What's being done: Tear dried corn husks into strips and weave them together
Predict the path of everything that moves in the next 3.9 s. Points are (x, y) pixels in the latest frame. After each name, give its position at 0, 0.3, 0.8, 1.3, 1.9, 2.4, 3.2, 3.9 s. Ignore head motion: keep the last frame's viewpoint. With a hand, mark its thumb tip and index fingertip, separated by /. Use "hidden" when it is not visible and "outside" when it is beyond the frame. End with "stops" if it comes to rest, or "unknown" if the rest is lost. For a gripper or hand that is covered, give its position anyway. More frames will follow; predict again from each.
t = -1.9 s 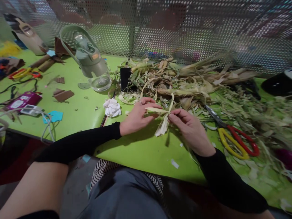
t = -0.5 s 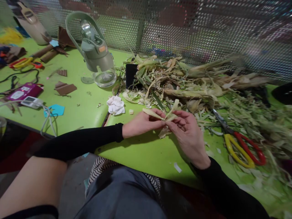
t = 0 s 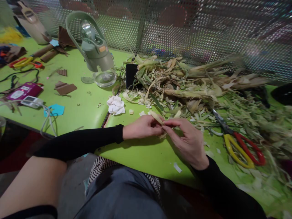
woven corn husk strips: (162, 123) (164, 123) (165, 123) (166, 124) (168, 124) (164, 126) (161, 130) (163, 128)
left hand: (164, 131)/(165, 130) (167, 126)/(165, 127) (168, 126)/(163, 129) (169, 125)/(165, 135) (167, 122)/(161, 129) (166, 128)/(166, 135) (165, 131)/(167, 135) (164, 133)/(166, 131)
right hand: (165, 125)/(163, 124) (169, 124)/(166, 122) (170, 123)/(165, 120) (167, 123)/(166, 116) (175, 121)/(170, 120) (166, 126)/(159, 123) (164, 128)/(160, 128) (169, 128)/(166, 127)

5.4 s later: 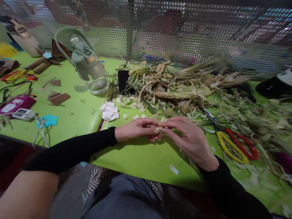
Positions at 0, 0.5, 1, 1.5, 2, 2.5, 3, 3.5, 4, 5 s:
woven corn husk strips: (159, 129) (158, 128) (161, 128) (161, 130) (165, 133) (164, 135) (158, 126) (158, 123) (158, 123) (162, 125)
left hand: (163, 131)/(160, 131) (165, 134)/(163, 132) (163, 129)/(160, 122) (164, 132)/(156, 125) (167, 142)/(163, 134) (168, 143)/(163, 140) (160, 127)/(155, 125) (160, 126)/(157, 120) (156, 124)/(153, 123) (164, 126)/(156, 123)
right hand: (163, 127)/(160, 126) (163, 131)/(158, 131) (161, 125)/(159, 119) (157, 123)/(158, 131) (165, 121)/(166, 127) (165, 121)/(167, 119) (159, 126)/(165, 137) (154, 129)/(155, 128) (156, 126)/(153, 117) (164, 121)/(161, 121)

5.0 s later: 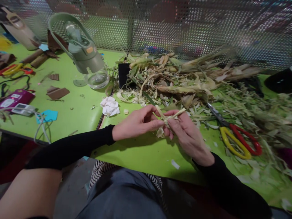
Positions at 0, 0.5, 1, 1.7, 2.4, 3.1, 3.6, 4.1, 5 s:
woven corn husk strips: (165, 120) (162, 125) (160, 122) (161, 122) (159, 121) (161, 122) (162, 120) (162, 127) (159, 120)
left hand: (167, 121)/(158, 118) (163, 123)/(158, 130) (160, 118)/(154, 128) (158, 121)/(150, 129) (161, 122)/(150, 129) (162, 121)/(152, 128) (160, 117)/(156, 126) (163, 131)/(161, 127) (161, 119)/(160, 118)
right hand: (167, 117)/(164, 116) (164, 119)/(162, 122) (158, 121)/(165, 132) (163, 123)/(165, 131) (160, 122)/(163, 132) (160, 124)/(168, 136) (167, 116)/(163, 116) (160, 119)/(164, 122) (165, 115)/(166, 116)

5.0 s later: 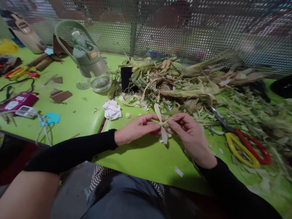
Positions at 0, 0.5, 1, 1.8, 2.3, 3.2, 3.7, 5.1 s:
woven corn husk strips: (162, 125) (164, 130) (165, 127) (162, 124) (160, 122) (162, 119) (162, 124) (165, 132)
left hand: (164, 124)/(162, 123) (169, 129)/(165, 135) (167, 122)/(164, 126) (164, 124)/(161, 124) (162, 121)/(162, 118) (164, 121)/(165, 117) (167, 126)/(162, 122) (169, 129)/(170, 130)
right hand: (167, 120)/(169, 121) (165, 122)/(160, 125) (184, 113)/(173, 123) (181, 117)/(179, 134) (162, 125)/(164, 130) (157, 127)/(161, 135) (154, 136)/(162, 148) (161, 138)/(160, 137)

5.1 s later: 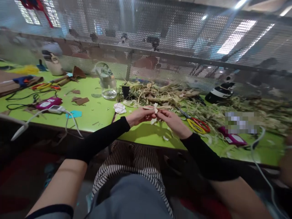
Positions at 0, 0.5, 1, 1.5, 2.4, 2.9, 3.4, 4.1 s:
woven corn husk strips: (155, 111) (155, 112) (154, 111) (152, 105) (153, 107) (153, 108) (158, 113) (154, 108)
left hand: (157, 110)/(158, 110) (156, 111)/(156, 112) (155, 109)/(155, 111) (155, 106)/(155, 106) (155, 106)/(154, 104) (156, 107)/(155, 107) (160, 112)/(159, 113) (155, 106)/(154, 106)
right hand: (154, 112)/(154, 117) (153, 114)/(154, 118) (150, 112)/(153, 116) (152, 108)/(152, 112) (154, 110)/(157, 116) (152, 114)/(158, 120) (176, 99)/(177, 102) (160, 110)/(159, 106)

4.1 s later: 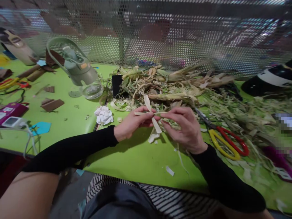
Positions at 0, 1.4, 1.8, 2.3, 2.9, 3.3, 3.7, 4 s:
woven corn husk strips: (153, 117) (153, 118) (154, 124) (155, 115) (156, 121) (153, 124) (152, 126) (157, 126)
left hand: (154, 113)/(153, 113) (154, 119)/(153, 118) (157, 128)/(156, 126) (160, 114)/(153, 116) (159, 115)/(155, 122) (157, 128)/(154, 129) (157, 129)/(154, 137) (160, 129)/(161, 133)
right hand: (163, 119)/(161, 114) (155, 123)/(155, 124) (155, 121)/(154, 120) (157, 120)/(157, 121) (158, 121)/(157, 121) (155, 123)/(153, 123) (155, 124)/(151, 118) (161, 121)/(158, 123)

